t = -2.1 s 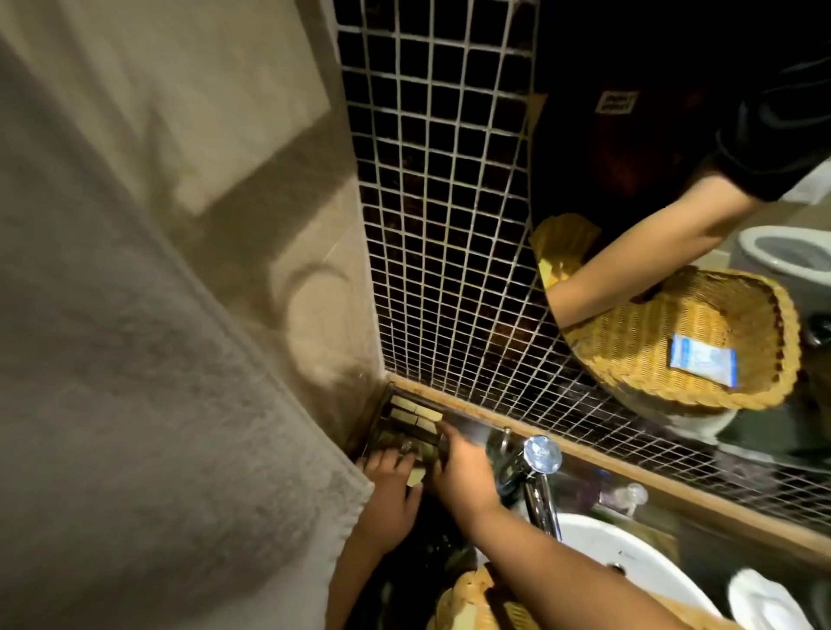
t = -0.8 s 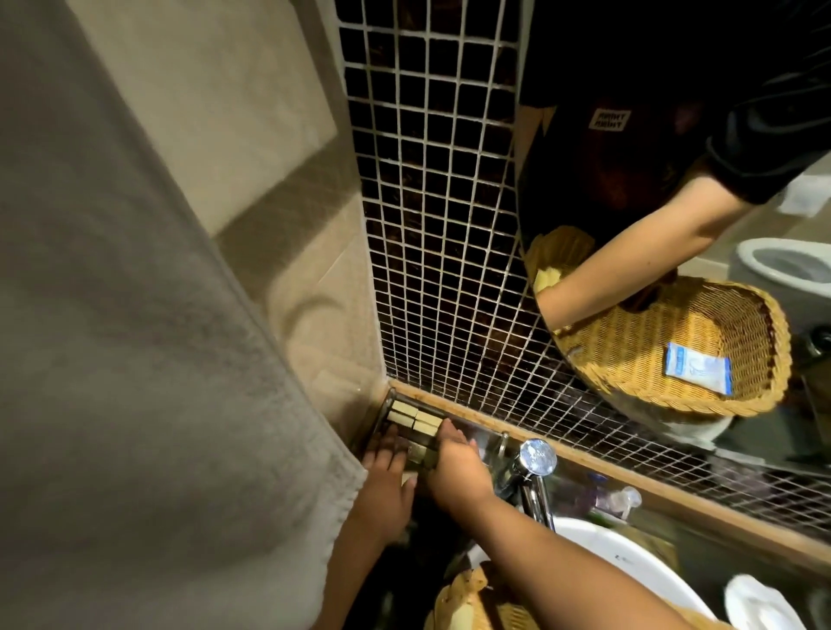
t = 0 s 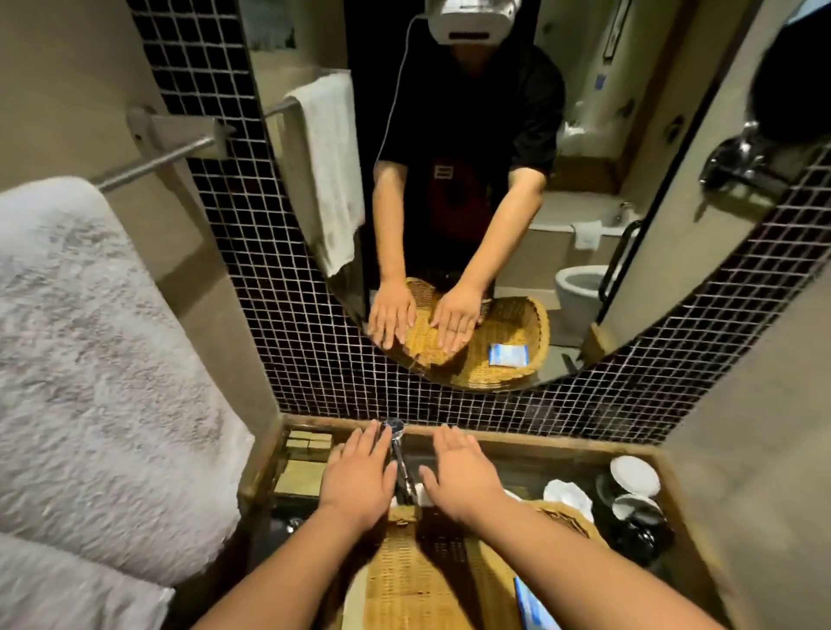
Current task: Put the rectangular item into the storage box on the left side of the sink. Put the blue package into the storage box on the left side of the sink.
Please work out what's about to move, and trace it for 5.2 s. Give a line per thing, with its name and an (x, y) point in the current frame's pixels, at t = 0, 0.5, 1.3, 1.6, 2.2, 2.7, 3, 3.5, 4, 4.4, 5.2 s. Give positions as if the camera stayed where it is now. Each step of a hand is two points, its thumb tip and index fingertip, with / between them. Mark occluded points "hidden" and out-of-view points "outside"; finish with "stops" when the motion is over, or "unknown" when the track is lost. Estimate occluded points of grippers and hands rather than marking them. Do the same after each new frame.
blue and white packet: (534, 607) (534, 607) (534, 607) (507, 559) (492, 582) (432, 465) (345, 425) (347, 423) (358, 436) (353, 442) (350, 443)
left hand: (396, 457)/(388, 422) (523, 533)/(524, 490) (468, 603)/(470, 553) (463, 601)/(469, 550) (478, 592)/(482, 556) (412, 477)/(425, 461) (333, 442)/(348, 429) (338, 434)/(347, 431) (352, 441)/(353, 436) (348, 442)/(350, 432) (334, 470)/(334, 435)
right hand: (422, 462)/(438, 421) (535, 544)/(551, 498) (491, 609)/(488, 605) (499, 588)/(510, 540) (499, 610)/(488, 563) (432, 482)/(430, 459) (364, 446)/(358, 428) (338, 479)/(346, 425) (344, 487)/(353, 447) (347, 491)/(359, 442) (343, 470)/(351, 425)

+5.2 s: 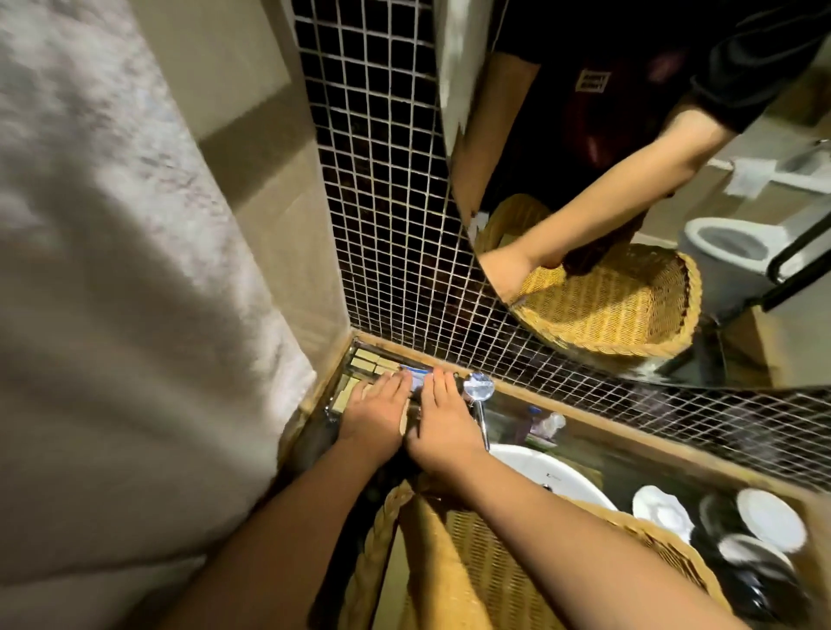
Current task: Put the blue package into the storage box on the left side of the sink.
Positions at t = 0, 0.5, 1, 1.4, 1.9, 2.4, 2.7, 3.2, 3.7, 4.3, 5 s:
long pale yellow box: (392, 585) (392, 585) (401, 538) (472, 581) (551, 583) (517, 512) (458, 443) (398, 406) (382, 394) stops
left hand: (400, 412)/(405, 371) (431, 486)/(438, 447) (429, 625)/(411, 545) outside/(470, 568) (540, 602)/(553, 570) (482, 530)/(522, 495) (411, 465)/(459, 426) (359, 441)/(395, 386) (354, 446)/(386, 392) (375, 437)/(386, 387) (374, 439)/(382, 386)
right hand: (412, 419)/(429, 369) (442, 510)/(449, 451) (481, 580)/(473, 516) (509, 603)/(493, 534) (583, 627)/(568, 583) (558, 576)/(541, 514) (500, 492)/(476, 441) (445, 441)/(418, 410) (427, 422)/(411, 402) (420, 421)/(405, 393) (428, 418)/(412, 384)

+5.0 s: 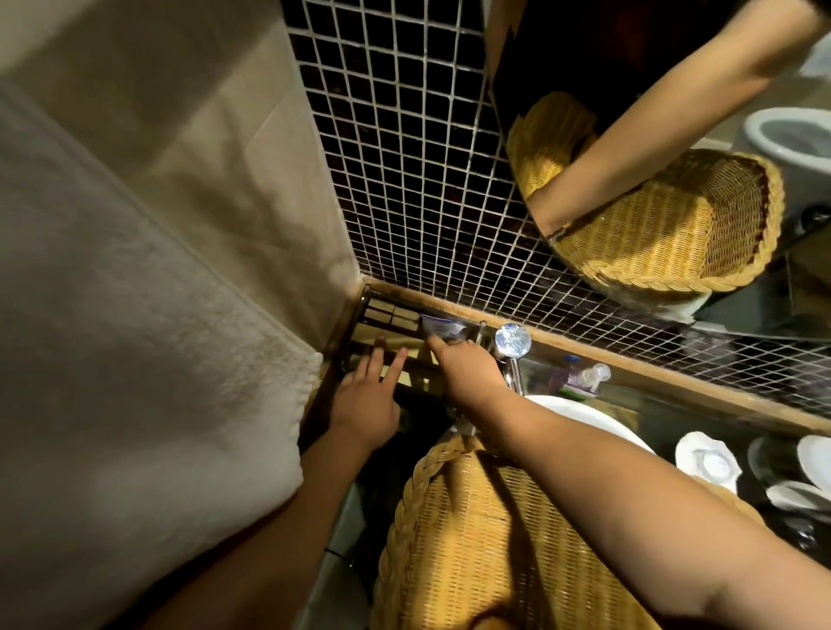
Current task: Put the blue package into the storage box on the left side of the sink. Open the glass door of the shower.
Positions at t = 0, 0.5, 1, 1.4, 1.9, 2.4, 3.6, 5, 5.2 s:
left hand: (396, 397)/(401, 341) (393, 396)/(399, 348) (396, 402)/(406, 346) (397, 407)/(405, 347) (400, 405)/(402, 353) (475, 514)/(483, 454) unknown
right hand: (453, 374)/(434, 337) (427, 374)/(424, 347) (421, 395)/(433, 355) (415, 398)/(430, 355) (438, 426)/(449, 375) (495, 489)/(494, 431) unknown

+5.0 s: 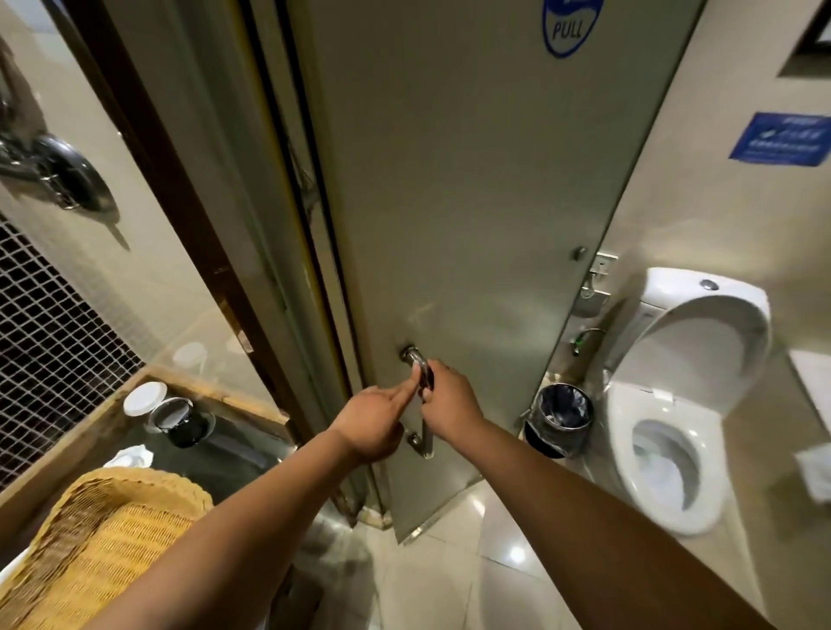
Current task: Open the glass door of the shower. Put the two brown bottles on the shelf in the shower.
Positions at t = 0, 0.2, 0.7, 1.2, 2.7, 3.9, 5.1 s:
frosted glass shower door: (467, 247) (482, 266) (600, 334) (730, 351) outside hidden hidden
left hand: (394, 422)/(417, 362) (432, 451)/(454, 386) (511, 544)/(536, 546) (681, 556)/(736, 489) (787, 488)/(813, 435) outside outside
right hand: (428, 393)/(421, 383) (456, 418)/(445, 399) (592, 499)/(574, 431) (797, 557)/outside outside outside outside

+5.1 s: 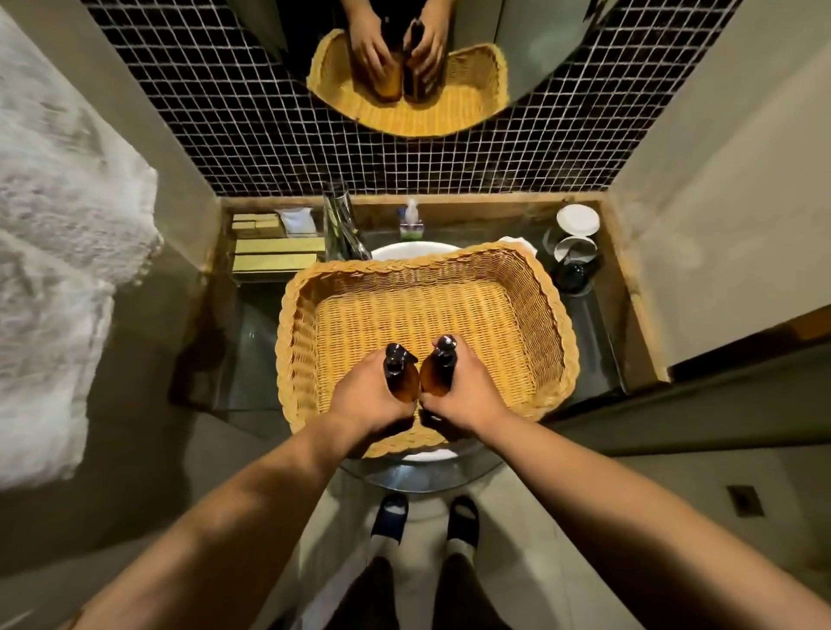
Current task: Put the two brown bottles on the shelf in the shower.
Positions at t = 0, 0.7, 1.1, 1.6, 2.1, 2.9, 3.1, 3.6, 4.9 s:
brown pump bottle with yellow label: (401, 375) (518, 292) outside outside outside outside outside outside outside
brown pump bottle with dark label: (439, 370) (579, 332) outside outside outside outside outside outside outside
left hand: (419, 406)/(407, 371) (540, 330)/(522, 267) (792, 508)/outside outside outside outside outside outside outside
right hand: (421, 397)/(434, 348) (526, 350)/(590, 296) outside outside outside outside outside outside outside

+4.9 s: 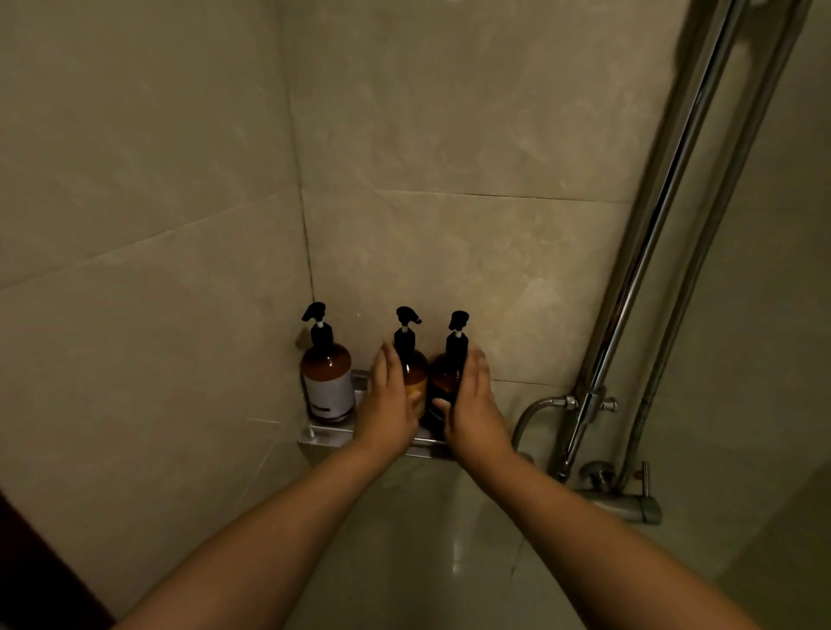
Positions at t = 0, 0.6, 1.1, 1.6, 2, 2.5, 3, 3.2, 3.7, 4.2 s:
brown pump bottle with yellow label: (409, 377) (401, 376) (382, 382) (374, 389) stops
brown pump bottle with dark label: (449, 382) (447, 379) (430, 379) (423, 384) stops
left hand: (421, 397)/(387, 338) (422, 417)/(415, 351) (384, 417)/(389, 356) (375, 432)/(378, 363) (366, 435)/(377, 362) (384, 441)/(376, 355) (384, 422)/(381, 355) (392, 424)/(383, 357) (398, 433)/(382, 362) (393, 376)/(380, 332)
right hand: (436, 403)/(472, 346) (441, 408)/(442, 361) (416, 406)/(423, 370) (410, 412)/(416, 367) (415, 421)/(416, 367) (428, 416)/(418, 368) (407, 400)/(412, 359) (400, 394)/(420, 351) (393, 409)/(422, 354) (399, 380)/(431, 337)

